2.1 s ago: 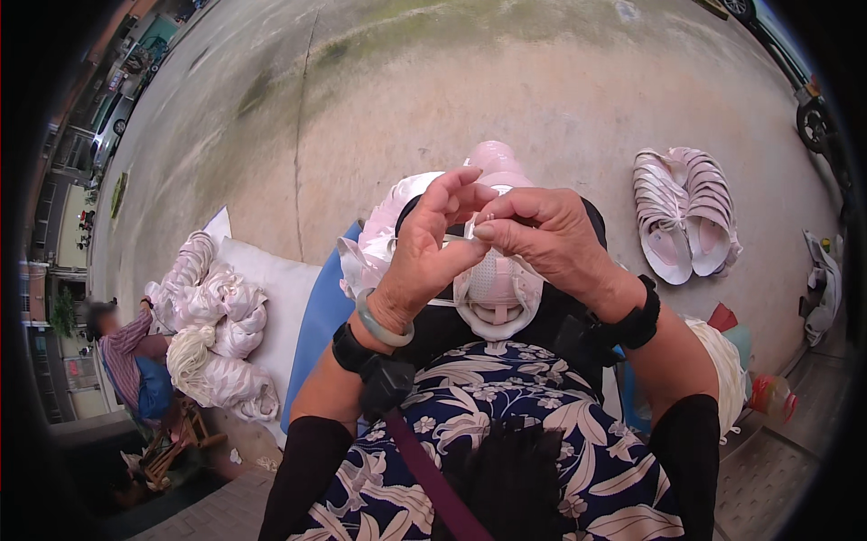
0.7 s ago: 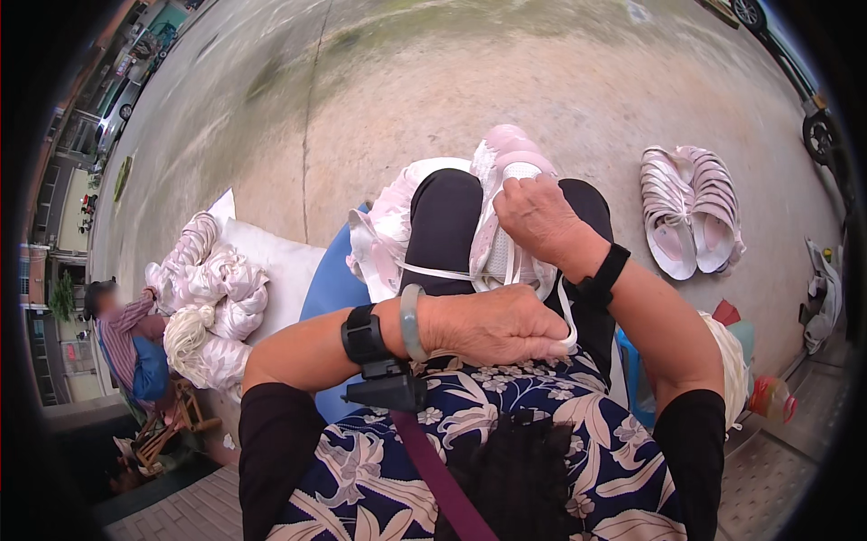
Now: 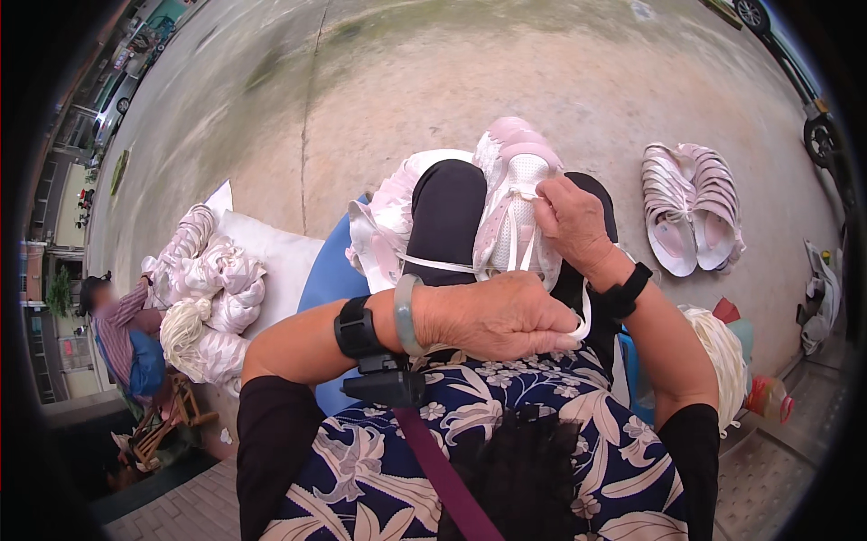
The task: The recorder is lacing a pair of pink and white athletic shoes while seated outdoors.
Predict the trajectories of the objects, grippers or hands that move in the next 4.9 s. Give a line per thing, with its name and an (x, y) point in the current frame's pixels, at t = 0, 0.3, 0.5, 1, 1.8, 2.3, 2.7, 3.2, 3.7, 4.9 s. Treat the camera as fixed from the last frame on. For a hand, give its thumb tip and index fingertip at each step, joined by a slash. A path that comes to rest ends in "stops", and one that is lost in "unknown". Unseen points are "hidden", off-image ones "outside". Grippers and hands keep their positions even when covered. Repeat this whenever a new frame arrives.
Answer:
white shoelace: (522, 250) (520, 250) (523, 248) (522, 251) (531, 264) (549, 254) (549, 262) (524, 211) stops
left hand: (572, 347)/(538, 337) (575, 347)/(538, 335) (577, 345)/(540, 333) (540, 371)/(527, 359) (564, 415)/(567, 402) (584, 424)/(584, 412) (583, 440)/(584, 424) (308, 218)/(328, 238) (472, 218)/(477, 190) (301, 230)/(292, 251)
right hand: (538, 203)/(545, 200) (535, 212)/(539, 210) (539, 200)/(542, 202) (546, 172)/(554, 191) (563, 220)/(564, 223) (546, 251)/(536, 231) (526, 250)/(517, 223) (669, 279)/(675, 284) (585, 247)/(581, 222) (704, 271)/(697, 281)

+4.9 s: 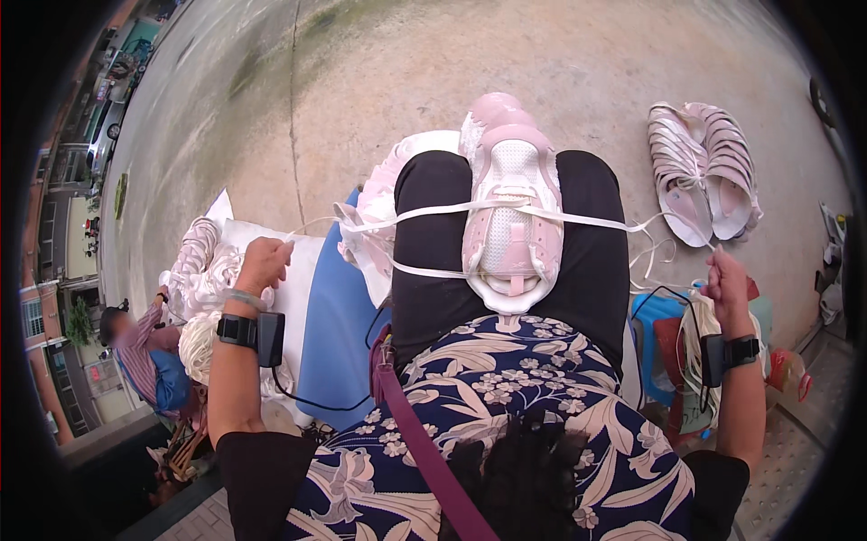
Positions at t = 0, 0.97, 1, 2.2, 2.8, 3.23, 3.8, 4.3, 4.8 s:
left hand: (289, 242)/(284, 264) (463, 194)/(468, 197) (464, 196)/(467, 201) (473, 215)/(481, 206) (475, 210)/(479, 193) (474, 212)/(478, 195) (478, 204)/(479, 187) (482, 198)/(484, 182) (483, 196)/(485, 180)
right hand: (721, 251)/(714, 262) (578, 199)/(571, 197) (575, 203)/(570, 201) (562, 212)/(571, 210) (561, 201)/(569, 199) (562, 208)/(570, 205) (545, 212)/(556, 210) (520, 222)/(515, 201) (522, 222)/(518, 199)

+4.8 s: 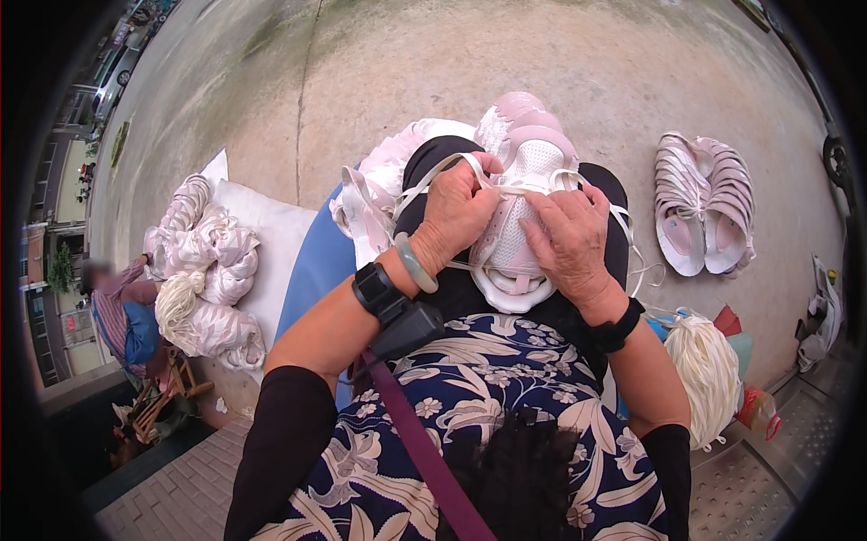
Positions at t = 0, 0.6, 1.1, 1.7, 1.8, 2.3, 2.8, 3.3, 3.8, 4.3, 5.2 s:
white shoelace: (522, 189) (527, 195) (534, 193) (513, 190) (512, 191) (536, 198) (530, 195) (530, 194) (525, 196) (530, 200) (540, 199)
left hand: (495, 190)/(499, 175) (500, 212)/(486, 195) (517, 233)/(506, 192) (499, 215)/(500, 203) (499, 211)/(501, 199) (506, 223)/(497, 185) (475, 171)/(483, 155) (465, 150)/(468, 145) (462, 165)/(474, 162) (493, 193)/(494, 180) (524, 213)/(530, 204)
right hand: (530, 222)/(531, 198) (531, 271)/(539, 227) (540, 269)/(548, 219) (512, 209)/(518, 210) (514, 207)/(518, 207) (663, 326)/(666, 333) (616, 287)/(620, 268) (565, 258)/(572, 238) (594, 265)/(595, 264) (677, 347)/(678, 343) (534, 240)/(552, 196)

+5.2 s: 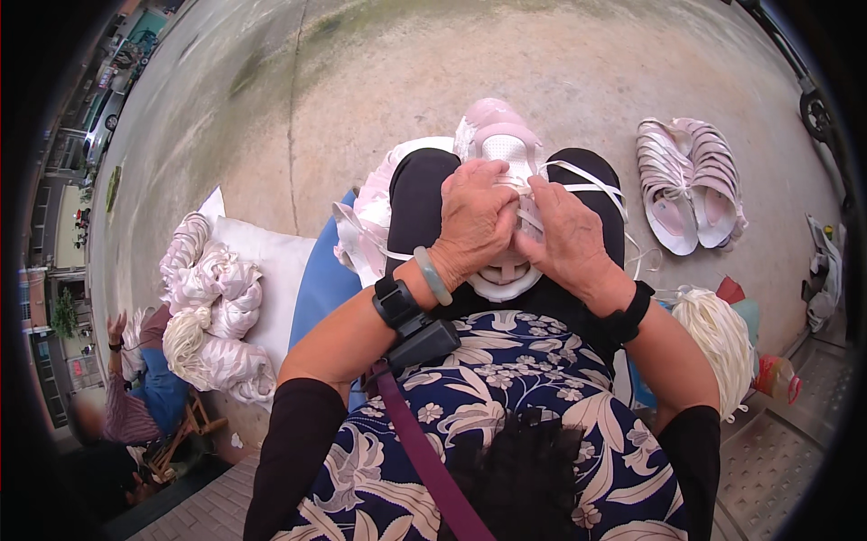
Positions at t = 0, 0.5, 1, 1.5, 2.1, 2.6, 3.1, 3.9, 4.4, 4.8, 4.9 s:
white shoelace: (523, 192) (531, 198) (517, 203) (502, 203) (511, 198) (512, 200) (510, 201) (513, 201) stops
left hand: (510, 207)/(513, 198) (518, 206)/(519, 197) (484, 203)/(483, 202) (254, 280)/(254, 281) (479, 210)/(473, 200) (484, 208)/(478, 205) (485, 209)/(476, 210) (414, 208)/(404, 214) (409, 220)/(416, 211) (396, 199)/(404, 193) (395, 194)/(402, 189)
right hand: (522, 231)/(533, 187) (532, 226)/(541, 204) (536, 228)/(543, 185) (536, 229)/(548, 183) (536, 202)/(540, 196) (539, 203)/(544, 207) (533, 200)/(544, 215) (539, 208)/(550, 212) (535, 244)/(549, 218) (546, 235)/(551, 215) (545, 236)/(551, 217)

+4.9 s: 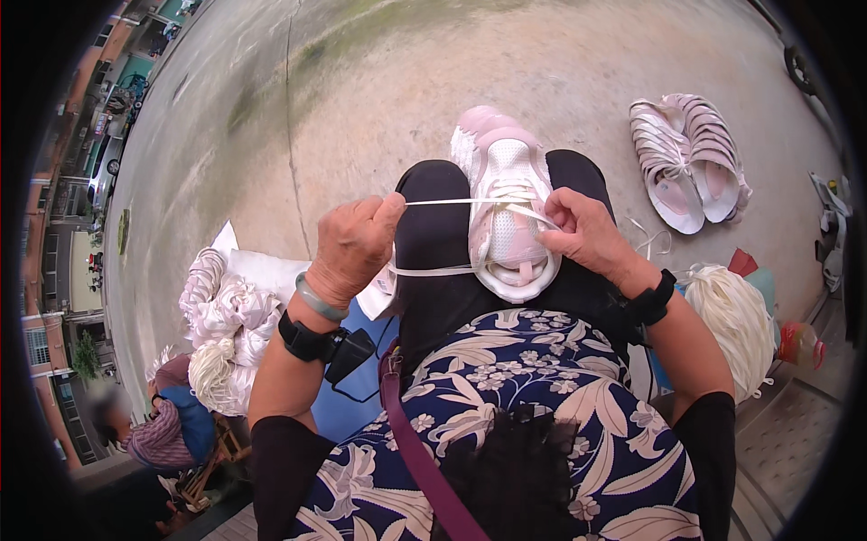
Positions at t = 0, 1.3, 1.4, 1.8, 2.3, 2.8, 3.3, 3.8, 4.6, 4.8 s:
white shoelace: (512, 199) (508, 203) (508, 202) (508, 200) (509, 198) (509, 199) (510, 198) (508, 198) (499, 184) (500, 178)
left hand: (394, 212)/(399, 206) (288, 283)/(286, 300) (345, 275)/(342, 297) (472, 209)/(472, 223) (467, 198)/(471, 210) (469, 211)/(474, 215) (481, 210)/(477, 213) (498, 237)/(482, 207) (492, 213)/(493, 206) (491, 204)/(495, 198)
right hand: (545, 233)/(549, 214) (708, 259)/(705, 273) (666, 248)/(663, 261) (555, 209)/(543, 201) (548, 206)/(545, 202) (545, 216)/(541, 212) (542, 213)/(548, 207) (527, 226)/(531, 219) (503, 205)/(507, 193) (503, 195)/(506, 188)

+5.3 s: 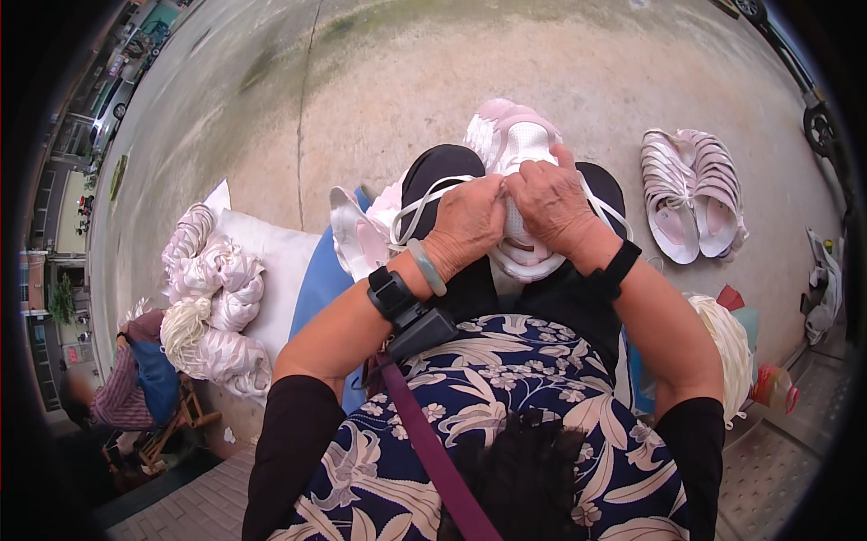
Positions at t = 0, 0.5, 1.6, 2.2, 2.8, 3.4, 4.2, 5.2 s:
white shoelace: (512, 169) (515, 171) (532, 177) (521, 176) (533, 179) (534, 181) (529, 184) (527, 180)
left hand: (503, 198)/(506, 183) (592, 222)/(589, 217) (509, 188)/(508, 190) (503, 210)/(505, 201) (519, 210)/(521, 203) (519, 208)/(521, 199) (475, 193)/(491, 169) (440, 148)/(450, 132)
right hand: (522, 193)/(522, 193) (639, 257)/(640, 258) (561, 244)/(566, 217) (535, 218)/(536, 202) (546, 217)/(543, 203) (543, 211)/(540, 200) (637, 226)/(632, 225) (561, 212)/(570, 209)

